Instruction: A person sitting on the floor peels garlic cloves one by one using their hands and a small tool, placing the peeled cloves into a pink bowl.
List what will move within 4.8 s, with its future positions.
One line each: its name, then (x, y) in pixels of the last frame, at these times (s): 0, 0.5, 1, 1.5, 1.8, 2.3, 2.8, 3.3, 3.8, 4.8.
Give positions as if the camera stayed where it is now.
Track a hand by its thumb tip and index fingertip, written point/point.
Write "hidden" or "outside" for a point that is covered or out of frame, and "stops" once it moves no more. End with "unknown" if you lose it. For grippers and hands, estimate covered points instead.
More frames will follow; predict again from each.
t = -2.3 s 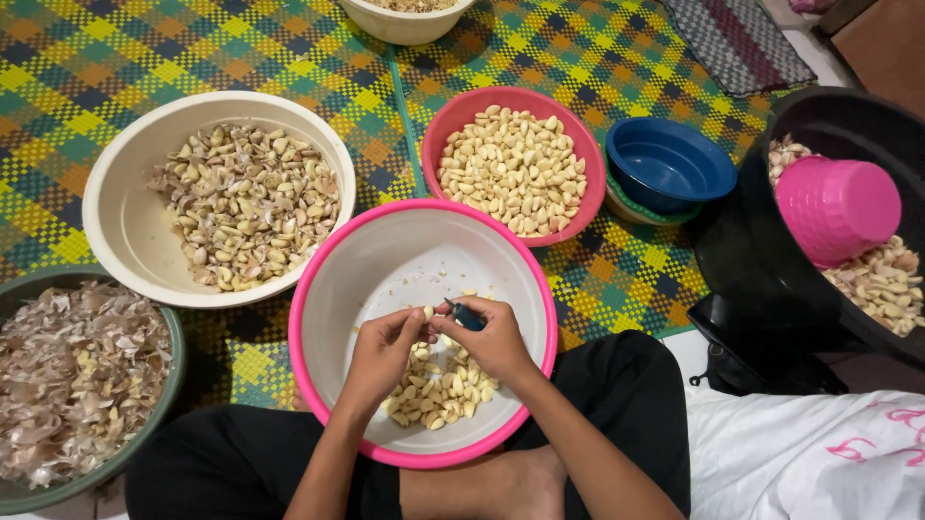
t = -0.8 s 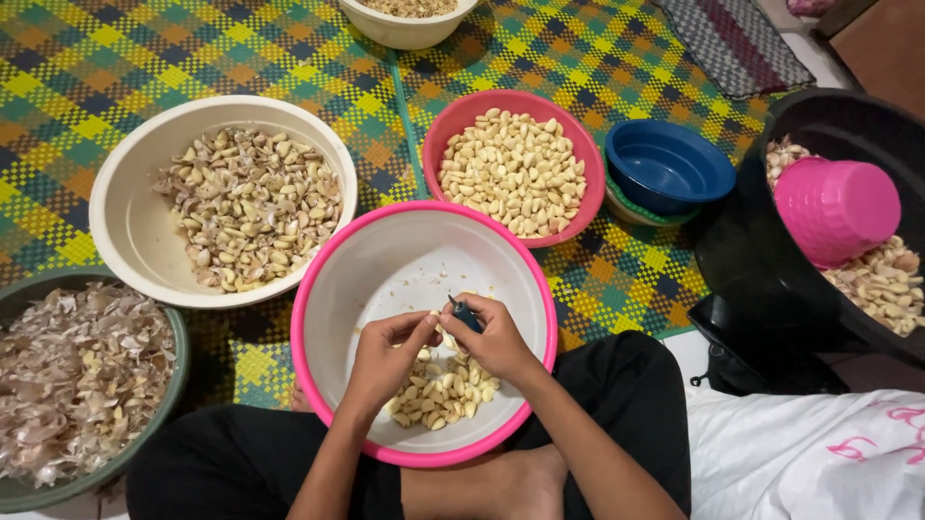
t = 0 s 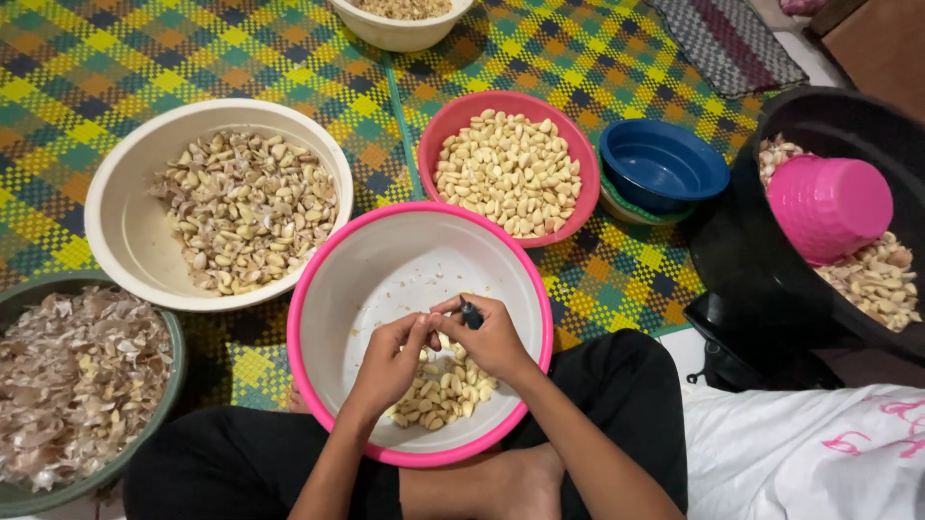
small blue-handled knife: (470, 313) (485, 301) (477, 313) (469, 322) (473, 320) (471, 326) (473, 325) (458, 326) (466, 327) (523, 286)
garlic clove: (429, 316) (442, 301) (431, 314) (434, 320) (429, 316) (429, 312) (430, 315) (415, 311) (416, 313) (483, 256)
left hand: (418, 320)/(443, 338) (434, 331)/(434, 332) (428, 318)/(426, 297) (426, 323)/(441, 314) (426, 324)/(436, 306) (420, 312)/(427, 298) (429, 320)/(431, 300) (406, 314)/(420, 295) (410, 318)/(420, 294) (419, 313)/(434, 326)
right hand: (429, 322)/(431, 314) (444, 309)/(451, 298) (438, 319)/(439, 311) (439, 322)/(438, 324) (449, 304)/(451, 333) (430, 326)/(433, 310) (436, 323)/(447, 322) (438, 321)/(428, 309) (444, 319)/(432, 319) (491, 266)/(489, 255)

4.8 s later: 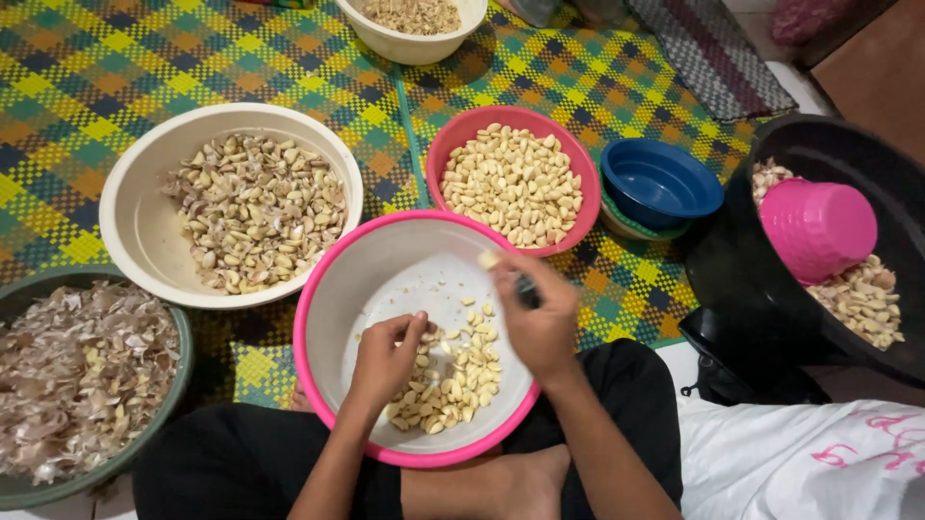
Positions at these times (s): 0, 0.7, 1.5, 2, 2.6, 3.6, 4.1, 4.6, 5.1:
small blue-handled knife: (526, 290) (461, 304) (433, 349) (405, 349) (429, 384) (470, 313) (459, 307) stops
left hand: (422, 316)/(436, 329) (432, 326)/(419, 295) (388, 297)/(379, 276) (343, 297)/(346, 275) (346, 295)/(329, 267) (398, 299)/(356, 266) (438, 350)/(411, 330) (428, 398)/(431, 380) (434, 392)/(437, 385)
right hand: (496, 270)/(494, 260) (444, 298)/(442, 292) (392, 326)/(385, 303) (386, 345)/(387, 304) (432, 395)/(390, 357) (449, 295)/(455, 297) (445, 315)/(453, 298) (438, 306)/(447, 319) (440, 314)/(454, 330)

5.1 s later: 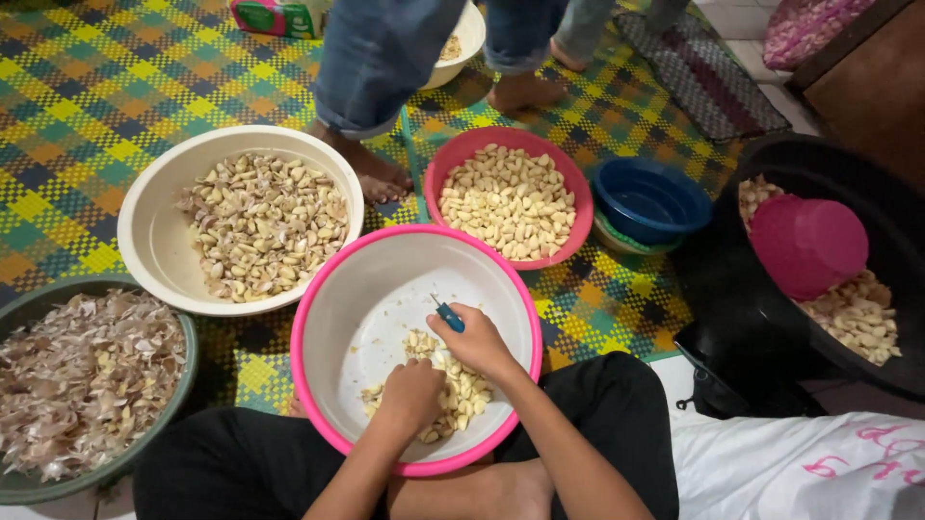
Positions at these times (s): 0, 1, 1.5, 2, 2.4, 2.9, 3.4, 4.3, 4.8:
small blue-handled knife: (448, 315) (437, 318) (437, 321) (432, 310) (436, 323) (434, 321) (449, 310) (447, 317) (531, 225)
garlic clove: hidden (400, 301) (402, 299) (403, 300) (402, 296) (402, 298) (406, 295) (419, 308) hidden
left hand: (429, 399)/(432, 392) (389, 304)/(399, 290) (393, 303)/(401, 289) (397, 305)/(402, 287) (394, 302)/(398, 280) (395, 303)/(399, 282) (402, 302)/(405, 289) (417, 306)/(425, 315) (431, 336)/(370, 286)
right hand: (432, 321)/(446, 336) (418, 314)/(408, 290) (418, 315)/(406, 292) (421, 304)/(404, 291) (415, 314)/(405, 287) (417, 314)/(404, 295) (420, 309)/(423, 299) (417, 319)/(420, 302) (519, 224)/(546, 210)

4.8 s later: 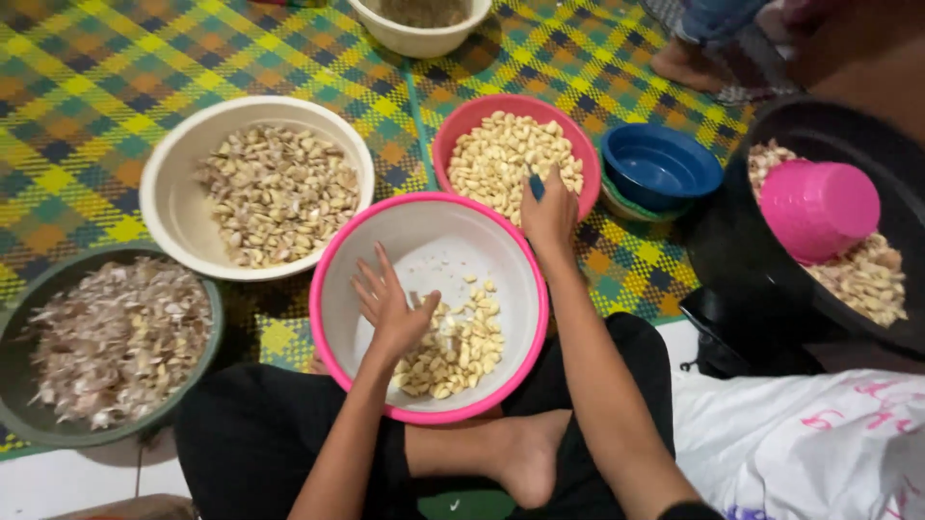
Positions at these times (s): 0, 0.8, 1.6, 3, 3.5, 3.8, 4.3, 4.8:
small blue-handled knife: (535, 183) (572, 294) (540, 318) (428, 297) (416, 276) (413, 271) (420, 280) (426, 287)
white basin with pink rim: (429, 306) (429, 306) (409, 311) (404, 270) stops
garlic clove: hidden hidden hidden (377, 324) (390, 281) (393, 277) (398, 280) (402, 288)
left hand: (438, 292)/(379, 245) (458, 275)/(457, 264) (441, 275)/(444, 270) (383, 339)/(374, 322) (399, 291)/(388, 273) (403, 288)/(390, 270) (404, 290)/(397, 269) (405, 305)/(398, 284)
right hand: (523, 182)/(550, 168) (589, 251)/(582, 229) (548, 282)/(544, 263) (416, 302)/(400, 287) (409, 278)/(397, 266) (404, 274)/(394, 258) (412, 292)/(401, 272) (413, 294)/(403, 280)

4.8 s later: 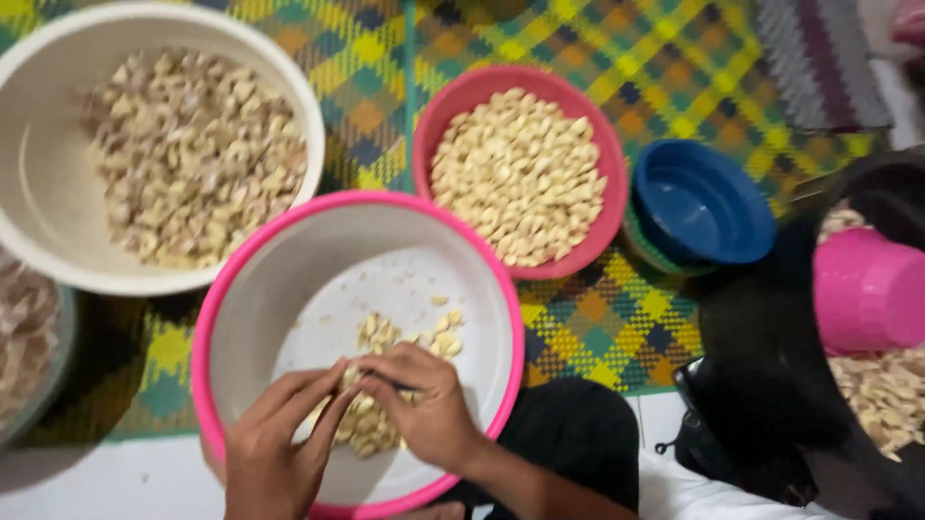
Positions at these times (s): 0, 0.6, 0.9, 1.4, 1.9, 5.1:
small blue-handled knife: (384, 380) (391, 379) (395, 379) (401, 378) (405, 394) (438, 370)
garlic clove: (350, 376) (343, 385) (344, 380) (330, 377) (343, 387) (390, 360)
left hand: (349, 400)/(344, 367) (341, 403)/(339, 371) (339, 402)/(348, 370) (336, 400)/(342, 372) (341, 402)/(329, 366) (315, 395)/(301, 351)
right hand: (364, 387)/(352, 366) (365, 392)/(355, 381) (373, 389)/(363, 375) (368, 391)/(378, 384) (374, 403)/(360, 385) (398, 373)/(398, 358)

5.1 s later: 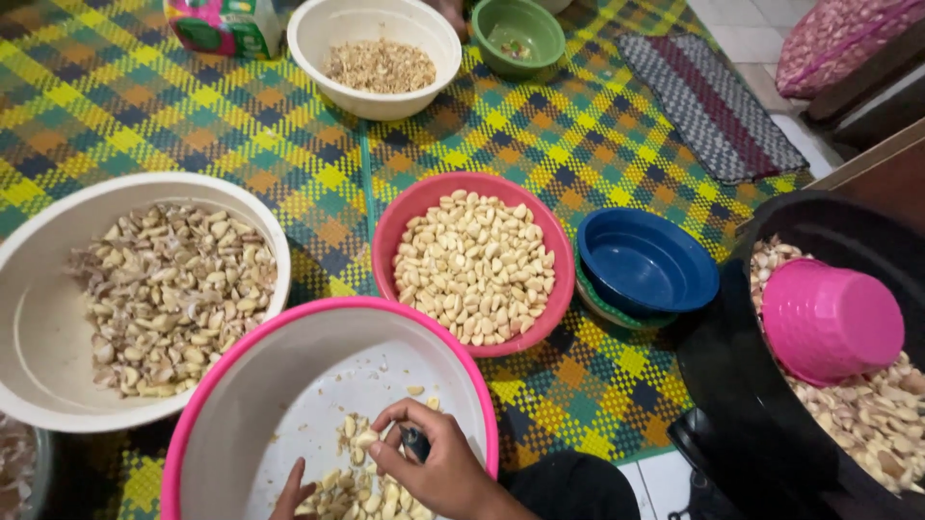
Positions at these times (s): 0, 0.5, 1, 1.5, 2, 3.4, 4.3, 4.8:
small blue-handled knife: (413, 441) (409, 435) (415, 430) (532, 353) (489, 338) (422, 404) (433, 412) (415, 422)
garlic clove: (367, 438) (366, 434) (369, 429) (503, 306) hidden hidden hidden hidden
garlic clove: hidden hidden hidden hidden hidden (392, 400) (387, 400) (358, 386)
left hand: (321, 502)/(305, 457) (304, 476)/(303, 461) (336, 519)/(312, 465) outside/(328, 482) (359, 436)/(361, 405) (399, 415)/(388, 401) (376, 395)/(380, 408) (363, 404)/(363, 392)
right hand: (375, 449)/(376, 435) (376, 441)/(372, 437) (385, 430)/(381, 440) (495, 322)/(510, 306) (472, 324)/(474, 297) (401, 405)/(394, 383) (398, 405)/(390, 386) (392, 421)/(384, 421)

